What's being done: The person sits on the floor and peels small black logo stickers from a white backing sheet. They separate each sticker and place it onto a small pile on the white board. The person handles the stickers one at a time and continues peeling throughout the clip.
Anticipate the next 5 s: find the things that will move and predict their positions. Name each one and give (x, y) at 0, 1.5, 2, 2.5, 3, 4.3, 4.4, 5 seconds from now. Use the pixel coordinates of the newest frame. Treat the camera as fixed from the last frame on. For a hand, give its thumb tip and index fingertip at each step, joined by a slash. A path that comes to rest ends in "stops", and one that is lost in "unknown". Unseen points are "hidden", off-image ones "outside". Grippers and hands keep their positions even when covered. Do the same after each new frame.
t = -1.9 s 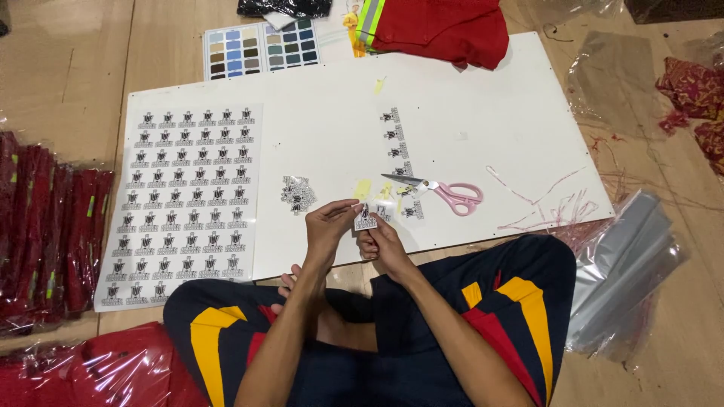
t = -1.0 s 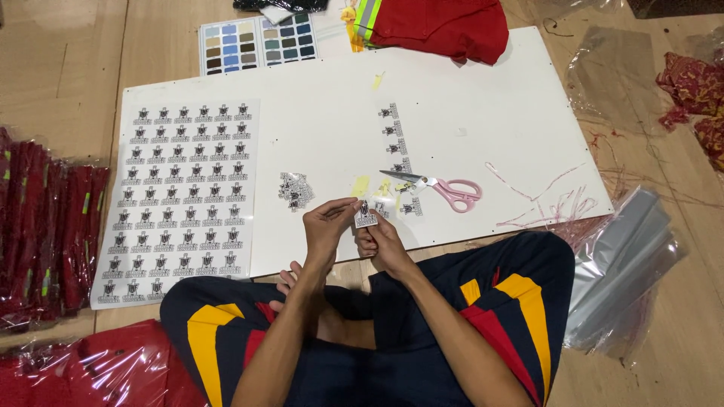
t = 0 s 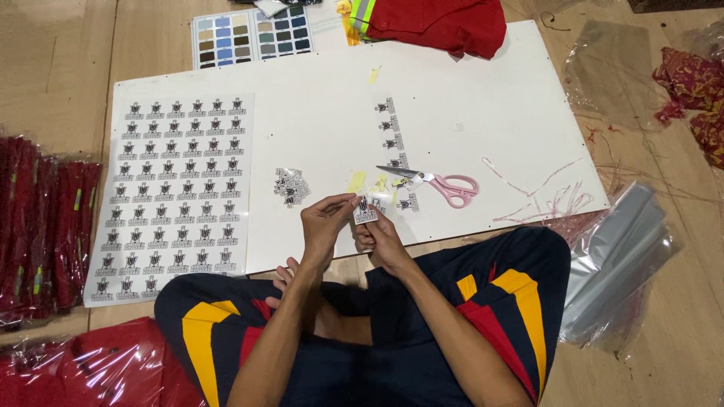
small black logo sticker: (364, 211) (350, 214) (344, 199) (348, 201) (353, 207) (347, 202) stops
left hand: (362, 201)/(354, 193) (355, 199)/(342, 181) (354, 199)/(346, 189) stops
right hand: (366, 217)/(362, 201) (364, 212)/(356, 221) stops

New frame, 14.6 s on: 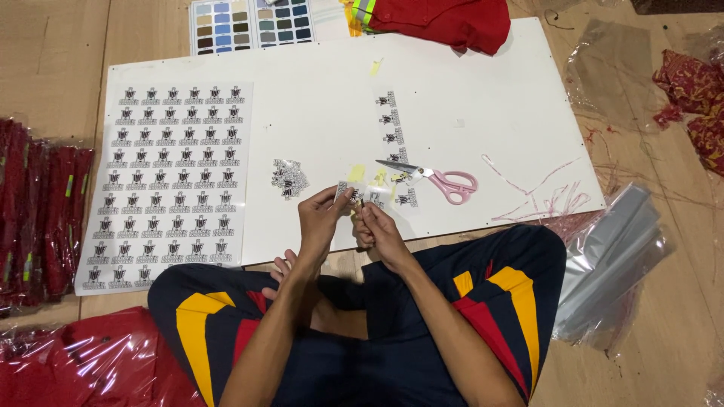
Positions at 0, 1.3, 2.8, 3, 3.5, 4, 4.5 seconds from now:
small black-bladed thread snips: (362, 205) (366, 202) (365, 202) (365, 201) (366, 201) (366, 201) (386, 197)
left hand: (351, 192)/(350, 185) (360, 200)/(355, 193) (359, 199)/(355, 194) (361, 199)/(356, 194) (359, 202)/(355, 198) (359, 205)/(354, 202) (363, 204)/(358, 197)
right hand: (365, 206)/(357, 217) (371, 203)/(362, 215) (370, 205)/(362, 217) (370, 205)/(363, 218) (370, 205)/(363, 217) (370, 206)/(362, 217) (370, 205)/(367, 203)

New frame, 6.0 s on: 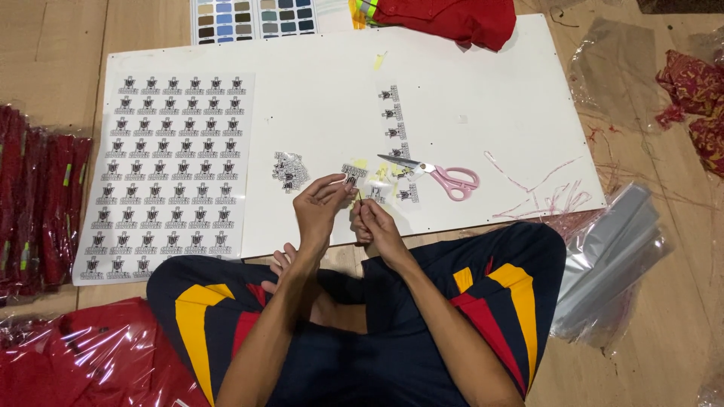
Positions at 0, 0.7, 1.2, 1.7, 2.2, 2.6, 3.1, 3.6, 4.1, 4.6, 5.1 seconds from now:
left hand: (351, 187)/(344, 176) (357, 190)/(350, 182) (358, 190)/(350, 184) stops

